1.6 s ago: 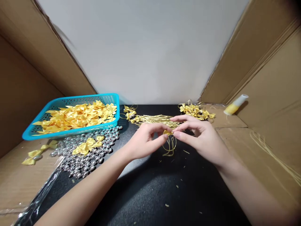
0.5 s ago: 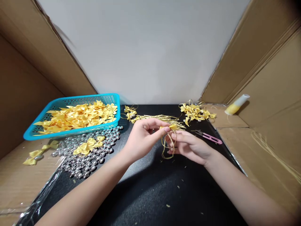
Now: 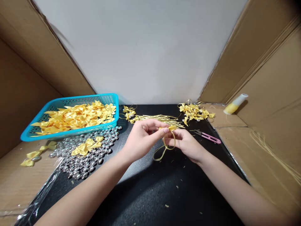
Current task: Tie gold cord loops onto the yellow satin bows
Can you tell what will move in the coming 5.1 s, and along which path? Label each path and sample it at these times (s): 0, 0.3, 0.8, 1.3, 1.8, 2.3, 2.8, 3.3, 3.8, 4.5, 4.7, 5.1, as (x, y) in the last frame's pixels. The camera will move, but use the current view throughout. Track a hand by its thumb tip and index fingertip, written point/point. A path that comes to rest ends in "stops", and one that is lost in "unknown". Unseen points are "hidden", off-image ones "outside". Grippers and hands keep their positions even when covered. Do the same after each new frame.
yellow satin bow with gold cord loop: (168, 129) (165, 125) (166, 126) (166, 127) (167, 129) (167, 127) (166, 126) (168, 129) (171, 134) (169, 136) (168, 136) (168, 132)
left hand: (170, 131)/(170, 130) (166, 126)/(165, 125) (166, 128)/(166, 126) (167, 128)/(166, 127) (168, 131)/(168, 130) (169, 130)/(168, 129) (168, 128)/(166, 127) (168, 131)/(167, 130) (173, 136)/(172, 136) (169, 146)/(175, 138) (168, 142)/(175, 135) (170, 136)/(170, 129)
right hand: (161, 144)/(166, 142) (166, 143)/(165, 144) (172, 133)/(169, 136) (170, 135)/(168, 136) (166, 138)/(166, 139) (165, 139)/(163, 140) (170, 135)/(170, 140) (176, 133)/(180, 139) (176, 125)/(180, 131) (170, 133)/(172, 134) (169, 133)/(171, 135) (171, 132)/(173, 131)

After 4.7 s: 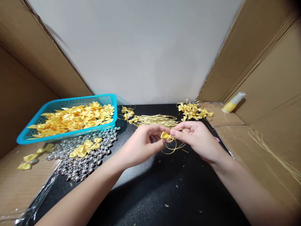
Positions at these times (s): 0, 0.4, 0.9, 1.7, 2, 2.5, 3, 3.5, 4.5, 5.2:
yellow satin bow with gold cord loop: (166, 136) (167, 132) (168, 132) (168, 130) (166, 131) (166, 130) (169, 132) (167, 135) (156, 127) (167, 128)
left hand: (167, 142)/(173, 135) (168, 136)/(168, 129) (163, 134)/(165, 137) (163, 135)/(164, 136) (165, 133)/(163, 134) (162, 132)/(164, 129) (167, 135)/(168, 133) (169, 138)/(167, 138) (159, 126)/(156, 127) (166, 132)/(164, 131)
right hand: (167, 133)/(170, 134) (169, 132)/(171, 130) (167, 132)/(172, 130) (167, 134)/(172, 132) (166, 135)/(169, 135) (164, 138)/(168, 136) (170, 131)/(173, 130) (167, 133)/(168, 133) (193, 116)/(197, 124) (174, 124)/(172, 122)

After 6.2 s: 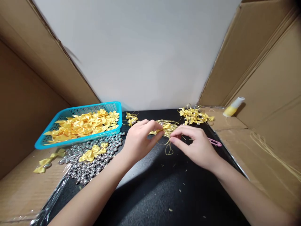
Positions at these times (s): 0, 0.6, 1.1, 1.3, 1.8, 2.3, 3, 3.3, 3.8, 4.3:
yellow satin bow with gold cord loop: (163, 129) (162, 126) (164, 127) (159, 124) (148, 115) (169, 139) (166, 149) stops
left hand: (162, 131)/(160, 132) (160, 129)/(158, 128) (161, 131)/(159, 130) (157, 128)/(156, 127) (144, 119)/(144, 118) (168, 147)/(165, 143) (166, 152)/(166, 150) (165, 153)/(165, 152) stops
right hand: (171, 138)/(171, 139) (177, 134)/(176, 132) (179, 131)/(179, 136) (193, 123)/(195, 128) (194, 145)/(194, 143) (172, 143)/(171, 134) (175, 148)/(169, 148) (172, 149)/(169, 149) (171, 150)/(170, 153) (172, 150)/(170, 152)

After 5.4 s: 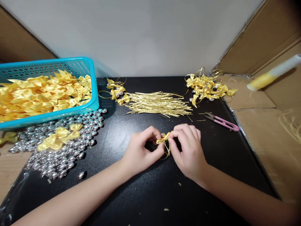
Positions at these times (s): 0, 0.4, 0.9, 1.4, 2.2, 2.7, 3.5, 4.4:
left hand: (162, 144)/(160, 143) (164, 141)/(168, 140) (162, 143)/(165, 141) (162, 138)/(164, 137) (166, 146)/(166, 139) (164, 140)/(169, 136) (164, 142)/(169, 137) (162, 140)/(166, 135)
right hand: (172, 137)/(169, 140) (171, 139)/(168, 142) (172, 139)/(169, 143) (171, 142)/(169, 140) (173, 152)/(169, 150) (168, 140)/(165, 134) (168, 142)/(165, 141) (189, 128)/(188, 118)

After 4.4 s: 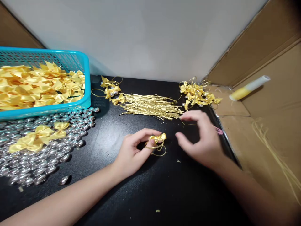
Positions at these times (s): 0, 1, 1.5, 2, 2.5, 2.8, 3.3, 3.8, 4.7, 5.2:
yellow satin bow with gold cord loop: (159, 138) (161, 136) (159, 139) (160, 139) (160, 139) (160, 138) (160, 138) (160, 139) (160, 138) (168, 150)
pink thread snips: (217, 130) (192, 149) (171, 157) (172, 149) (173, 145) (173, 145) (171, 143) (172, 144) (186, 154) (197, 132)
left hand: (157, 141)/(160, 137) (156, 142)/(163, 142) (158, 143)/(164, 137) (157, 142)/(165, 135) (157, 143)/(165, 134) (158, 143)/(165, 134) (158, 142)/(165, 133) (158, 143)/(165, 133) (158, 142)/(165, 133) (163, 157)/(170, 151)
right hand: (182, 130)/(182, 121) (201, 149)/(192, 153) (175, 149)/(171, 169) (170, 150)/(175, 151) (171, 148)/(178, 150) (171, 149)/(180, 150) (171, 149)/(181, 149) (171, 149)/(185, 153) (183, 162)/(195, 160) (192, 134)/(197, 133)

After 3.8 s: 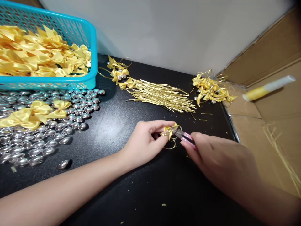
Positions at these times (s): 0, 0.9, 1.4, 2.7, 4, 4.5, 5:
yellow satin bow with gold cord loop: (170, 131) (170, 129) (181, 143) (188, 129) (144, 84) (89, 44) (122, 84)
pink thread snips: (185, 137) (200, 149) (207, 128) hidden (256, 148) stops
left hand: (168, 134)/(176, 125) (169, 134)/(176, 125) (175, 149)/(184, 144) (185, 135)/(186, 127) (141, 89)/(140, 81) (93, 55)/(90, 49) (124, 87)/(122, 79)
right hand: (186, 142)/(199, 148) (201, 157)/(210, 156) (202, 130)/(207, 129) (199, 145)/(203, 124) (153, 154)/(153, 157) (218, 128)/(215, 136) (264, 152)/(229, 139)

